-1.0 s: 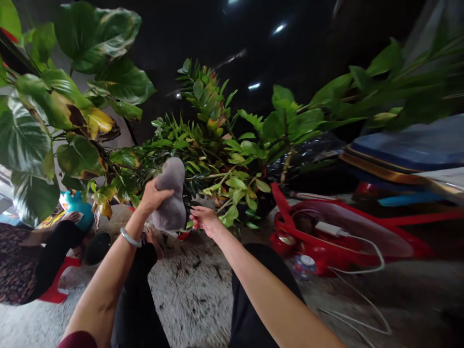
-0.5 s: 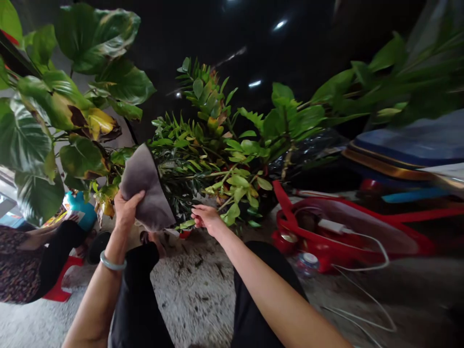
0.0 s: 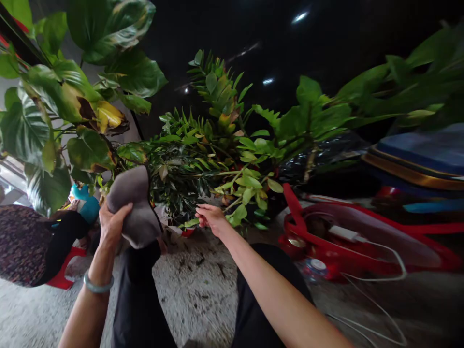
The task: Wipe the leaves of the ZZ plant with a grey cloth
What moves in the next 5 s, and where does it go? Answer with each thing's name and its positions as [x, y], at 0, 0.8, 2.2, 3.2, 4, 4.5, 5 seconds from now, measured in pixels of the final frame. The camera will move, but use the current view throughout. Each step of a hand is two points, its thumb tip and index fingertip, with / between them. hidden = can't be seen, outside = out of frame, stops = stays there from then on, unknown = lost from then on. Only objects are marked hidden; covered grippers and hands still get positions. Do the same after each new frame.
grey cloth: [136, 206] [144, 211] [191, 224] [183, 220] [181, 229] [192, 256] [189, 264]
left hand: [132, 203]/[124, 198] [143, 204]/[137, 200] [183, 221]/[181, 203] [188, 210]/[189, 202] [180, 238]/[174, 220] [194, 267]/[187, 236] [189, 258]/[185, 232]
right hand: [195, 209]/[195, 207] [191, 210]/[193, 209] [197, 208]/[199, 210] [197, 208]/[202, 211] [187, 218]/[189, 220] [182, 229]/[185, 232] [180, 231]/[181, 221]

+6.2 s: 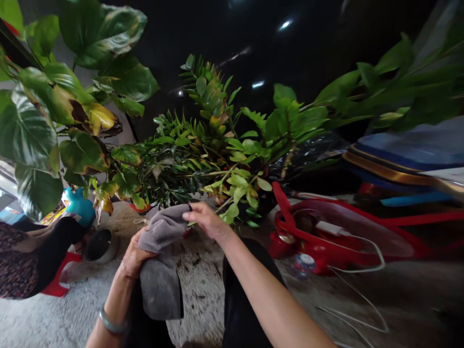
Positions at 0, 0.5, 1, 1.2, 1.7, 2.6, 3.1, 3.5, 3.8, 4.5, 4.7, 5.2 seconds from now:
grey cloth: [162, 251] [170, 202] [177, 185] [176, 225] [173, 228] [135, 188] [131, 203] [143, 241] [135, 206] [166, 237] [161, 213] [176, 219]
left hand: [158, 245]/[156, 225] [172, 198]/[167, 186] [178, 179]/[174, 169] [184, 213]/[186, 199] [182, 219]/[185, 206] [136, 185]/[128, 177] [128, 194]/[120, 188] [144, 229]/[141, 218] [134, 198]/[127, 192] [163, 220]/[160, 213] [160, 206]/[150, 195] [179, 217]/[174, 199]
right hand: [182, 211]/[179, 209] [183, 201]/[190, 206] [188, 203]/[194, 208] [190, 205]/[196, 209] [190, 206]/[196, 209] [189, 207]/[193, 208] [190, 209]/[193, 211] [189, 210]/[193, 211] [187, 208]/[192, 210] [189, 209]/[193, 210] stops

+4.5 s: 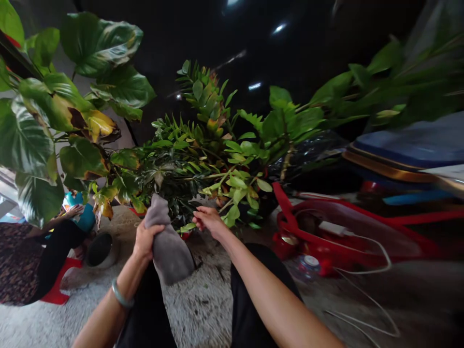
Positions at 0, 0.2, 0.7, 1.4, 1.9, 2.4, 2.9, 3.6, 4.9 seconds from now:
grey cloth: [167, 242] [161, 218] [176, 224] [180, 189] [178, 216] [171, 242] [170, 246] [158, 246] [173, 246]
left hand: [163, 225]/[160, 218] [160, 210]/[150, 200] [178, 222]/[174, 204] [181, 185]/[172, 171] [184, 215]/[182, 196] [176, 237]/[177, 221] [176, 245]/[180, 227] [160, 238]/[157, 221] [173, 236]/[166, 221]
right hand: [190, 213]/[194, 214] [192, 213]/[194, 213] [193, 214]/[193, 213] [192, 214]/[195, 216] [193, 215]/[195, 216] [190, 215]/[194, 216] [189, 213]/[195, 216] [190, 215]/[195, 217] [184, 226]/[185, 212]

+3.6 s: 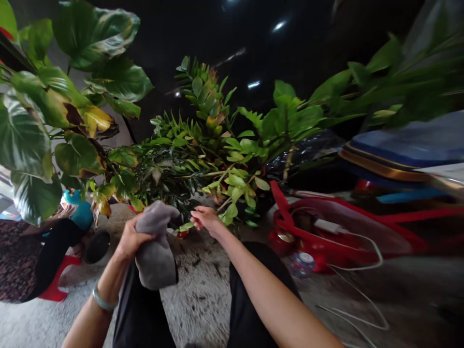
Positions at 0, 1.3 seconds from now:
grey cloth: [156, 245] [171, 244]
left hand: [157, 237]/[154, 219] [171, 234]/[164, 219]
right hand: [188, 213]/[193, 214] [182, 224]/[182, 210]

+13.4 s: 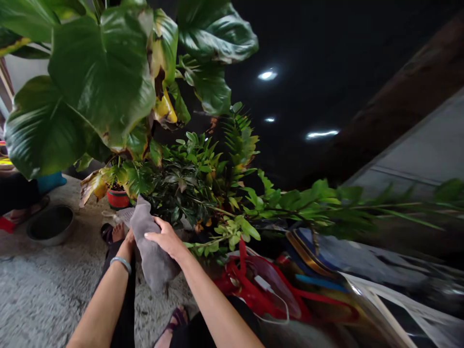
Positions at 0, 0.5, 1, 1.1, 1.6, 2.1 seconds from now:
grey cloth: [152, 246] [162, 256] [175, 256] [186, 259] [184, 258] hidden
right hand: [144, 233]/[142, 217] [158, 241]/[156, 223] [175, 239]/[174, 221] [184, 239]/[186, 220] [195, 235]/[195, 229] unknown

